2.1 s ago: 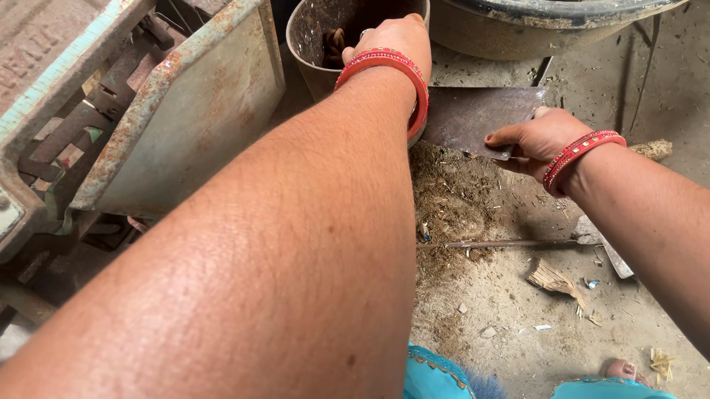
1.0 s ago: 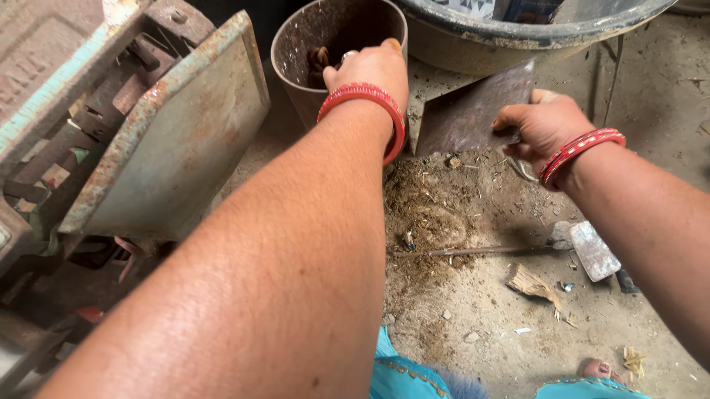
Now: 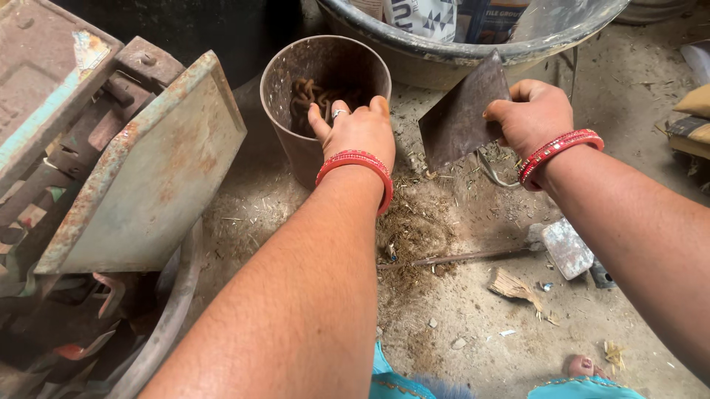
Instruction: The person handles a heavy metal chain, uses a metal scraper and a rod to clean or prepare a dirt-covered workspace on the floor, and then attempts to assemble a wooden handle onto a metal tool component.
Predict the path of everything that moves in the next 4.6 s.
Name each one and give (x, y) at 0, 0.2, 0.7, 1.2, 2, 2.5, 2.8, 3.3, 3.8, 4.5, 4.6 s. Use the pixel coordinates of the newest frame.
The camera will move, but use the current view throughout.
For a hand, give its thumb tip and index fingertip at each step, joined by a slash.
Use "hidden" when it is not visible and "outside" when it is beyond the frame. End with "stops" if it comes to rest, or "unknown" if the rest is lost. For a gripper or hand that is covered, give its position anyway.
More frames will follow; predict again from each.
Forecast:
brown plastic container with rusty chain: (322, 105) (317, 100) (319, 94) (311, 130) stops
flat rectangular metal plate: (464, 114) (469, 119) (480, 112) outside hidden outside outside outside outside hidden hidden
putty knife with green and white handle: (568, 247) (568, 247) (568, 247) (568, 247) (568, 247) (568, 247) (552, 249) (575, 246) outside outside hidden
left hand: (371, 134)/(376, 117) (362, 127)/(371, 120) (351, 137)/(352, 108) unknown
right hand: (489, 109)/(493, 112) (495, 114)/(499, 113) (512, 101)/(521, 94) outside unknown

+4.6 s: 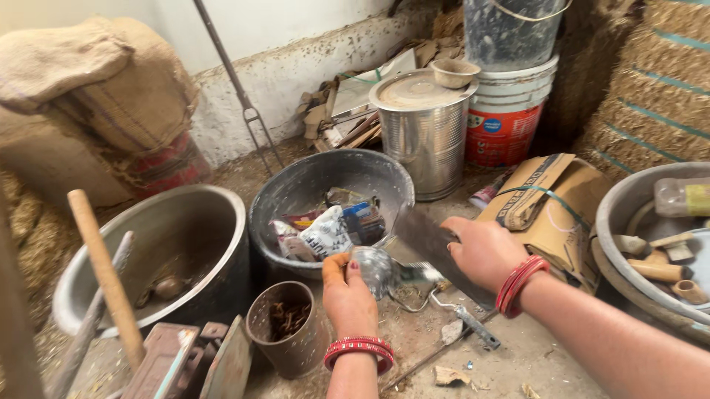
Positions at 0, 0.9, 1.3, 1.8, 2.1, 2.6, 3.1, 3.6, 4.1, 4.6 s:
flat rectangular metal plate: (438, 253) (427, 275) (438, 226) (542, 205) (609, 210) (691, 255) (618, 257) (607, 257) stops
putty knife with green and white handle: (388, 273) (437, 255) (470, 227) (584, 194) (644, 201) (672, 227) (612, 227) (596, 226) (602, 228) (597, 227)
tan T-shaped pipe fitting: (657, 268) (657, 268) (657, 268) (657, 268) (657, 268) (657, 268) (657, 268) (657, 268) (657, 268) (697, 228)
round white fitting with red center: hidden hidden hidden hidden hidden hidden (673, 233) (673, 233) (673, 233) outside
left hand: (354, 262)/(352, 261) (412, 243)/(363, 242) (474, 243)/(413, 230) (582, 228)/(528, 201) (654, 240)/(601, 220) (690, 254)/(641, 237) (621, 266)/(611, 245) (604, 267)/(596, 245) (612, 270)/(604, 247) (606, 270)/(598, 249)
right hand: (452, 244)/(445, 225) (432, 257)/(449, 252) (462, 224)/(470, 221) (567, 204)/(575, 192) (639, 218)/(650, 202) outside (684, 291)/(682, 294) (657, 296)/(652, 266) (652, 289)/(648, 271) outside

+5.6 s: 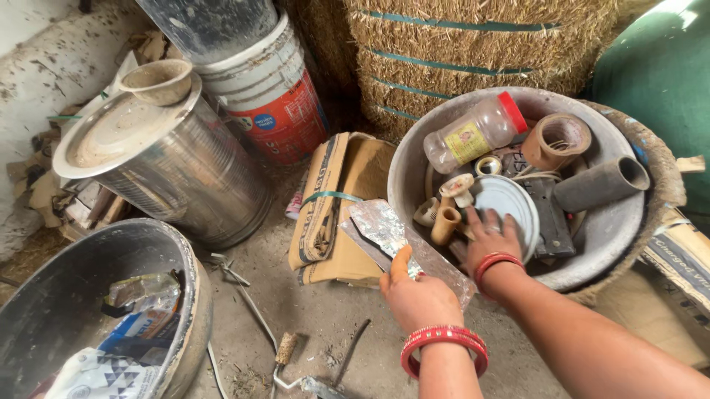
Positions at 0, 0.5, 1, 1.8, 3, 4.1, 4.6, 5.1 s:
flat rectangular metal plate: (416, 253) (399, 260) (362, 308) hidden outside outside outside outside
putty knife with green and white handle: (388, 236) (366, 236) (336, 245) outside outside outside outside outside
short wooden handle: (479, 262) (489, 264) (460, 205) outside outside outside outside outside
left hand: (419, 276)/(409, 248) (401, 280)/(389, 252) (374, 304)/(360, 264) outside outside outside outside outside
right hand: (463, 257)/(470, 247) (471, 233)/(495, 220) (468, 179)/(481, 157) outside/(21, 352) outside outside outside outside

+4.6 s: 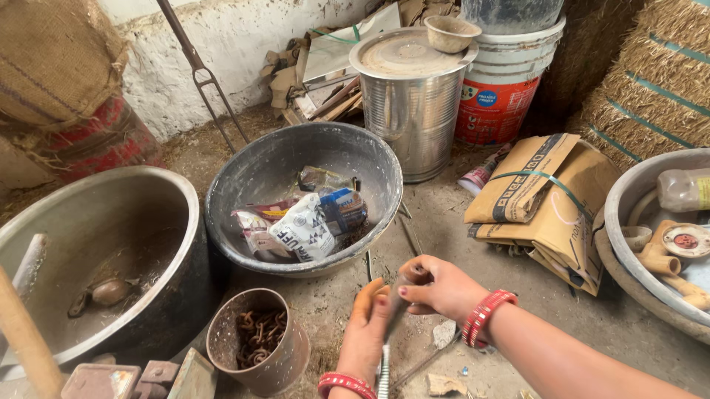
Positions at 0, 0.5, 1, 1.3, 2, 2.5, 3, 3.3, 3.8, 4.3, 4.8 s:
flat rectangular metal plate: (390, 310) outside stops
putty knife with green and white handle: (384, 368) (399, 346) (395, 335) (395, 335) (359, 293) (365, 394) stops
long rusty metal rod: (424, 364) (424, 364) (424, 364) (424, 364) (363, 303) (427, 250) (420, 355) (413, 310) (544, 308) (545, 303) (575, 340)
short wooden handle: (416, 277) (349, 319) (360, 320) (358, 319) (335, 300) (328, 325) (320, 348) (288, 322) (196, 398) outside outside
left hand: (384, 298)/(379, 283) (358, 335)/(339, 322) (371, 332)/(353, 316) (369, 329)/(350, 316) (352, 309)/(325, 298) (332, 364)/(316, 313) (357, 355)/(312, 328) (319, 335)/(286, 299) (253, 386)/(234, 343) outside/(249, 372) outside/(268, 388)
right hand: (401, 291)/(399, 275) (399, 308)/(402, 317) (422, 360)/(408, 345) (418, 353)/(409, 347) (380, 313)/(380, 308) (420, 236)/(416, 244) (389, 344)/(376, 308) (374, 317)/(358, 284) (376, 349)/(345, 302) (373, 387)/(352, 344) (393, 380)/(391, 369)

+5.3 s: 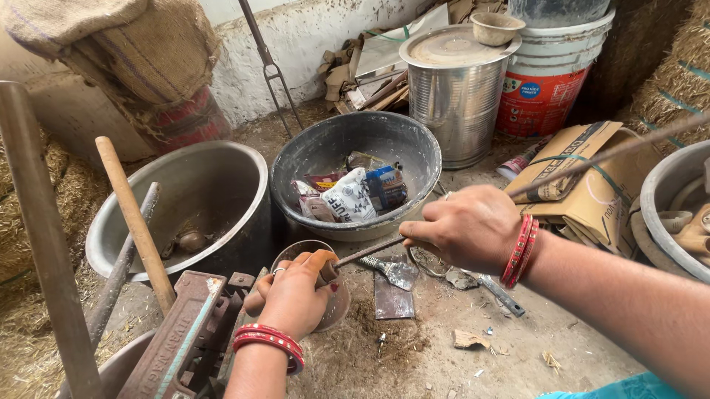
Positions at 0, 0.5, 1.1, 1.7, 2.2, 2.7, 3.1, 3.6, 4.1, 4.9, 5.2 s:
long rusty metal rod: (516, 194) (516, 189) (477, 208) (489, 224) (501, 225) (514, 211) (510, 210) (507, 207) (468, 249) (523, 174) (490, 208)
short wooden handle: (288, 288) (291, 289) (335, 253) (326, 263) (307, 225) (323, 244) (279, 277) (285, 277) (289, 266) (330, 289) (371, 266)
left hand: (332, 291)/(334, 263) (343, 296)/(337, 273) (348, 272)/(338, 239) (302, 240)/(300, 240) (329, 225)/(307, 200) (338, 260)/(321, 235) (328, 270)/(326, 242) (329, 276)/(331, 252) (331, 263)/(328, 242) (358, 243)/(350, 248) (353, 201)/(362, 203)
right hand: (417, 241)/(405, 233) (414, 254)/(406, 242) (426, 200)/(420, 210) (406, 216)/(394, 203) (421, 215)/(412, 204) (412, 233)/(394, 214) (410, 247)/(393, 231) (415, 248)/(400, 234) (411, 249)/(414, 258) (430, 223)/(415, 210) (424, 215)/(413, 202)

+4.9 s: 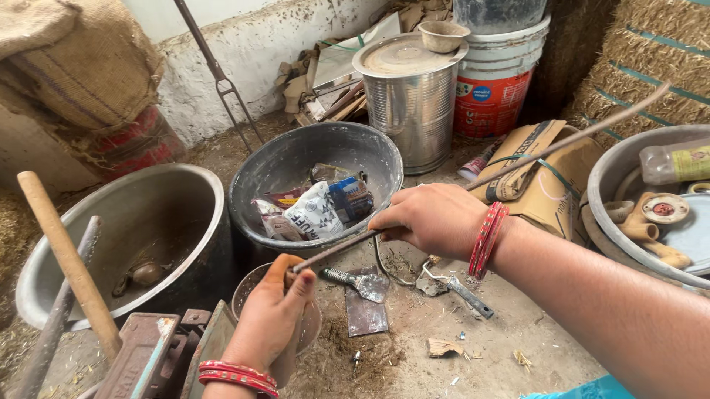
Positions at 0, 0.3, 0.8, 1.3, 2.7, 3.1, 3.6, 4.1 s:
long rusty metal rod: (477, 185) (449, 221) (449, 237) (398, 231) (432, 240) (448, 248) (554, 216) (664, 183)
short wooden handle: (288, 321) (329, 294) (390, 283) (347, 270) (394, 304) (438, 256) (531, 272) (631, 290)
left hand: (315, 269)/(309, 273) (305, 227)/(316, 227) (347, 215)/(354, 218) (280, 227)/(292, 231) (396, 237)/(378, 222) (454, 244)/(447, 227) (478, 207)/(513, 222) (665, 210)/(646, 198)
right hand: (388, 242)/(373, 229) (382, 234)/(370, 220) (388, 241)/(374, 226) (410, 240)/(405, 230) (462, 204)/(463, 202) (467, 226)/(472, 232) (507, 221)/(509, 217) outside/(700, 150)

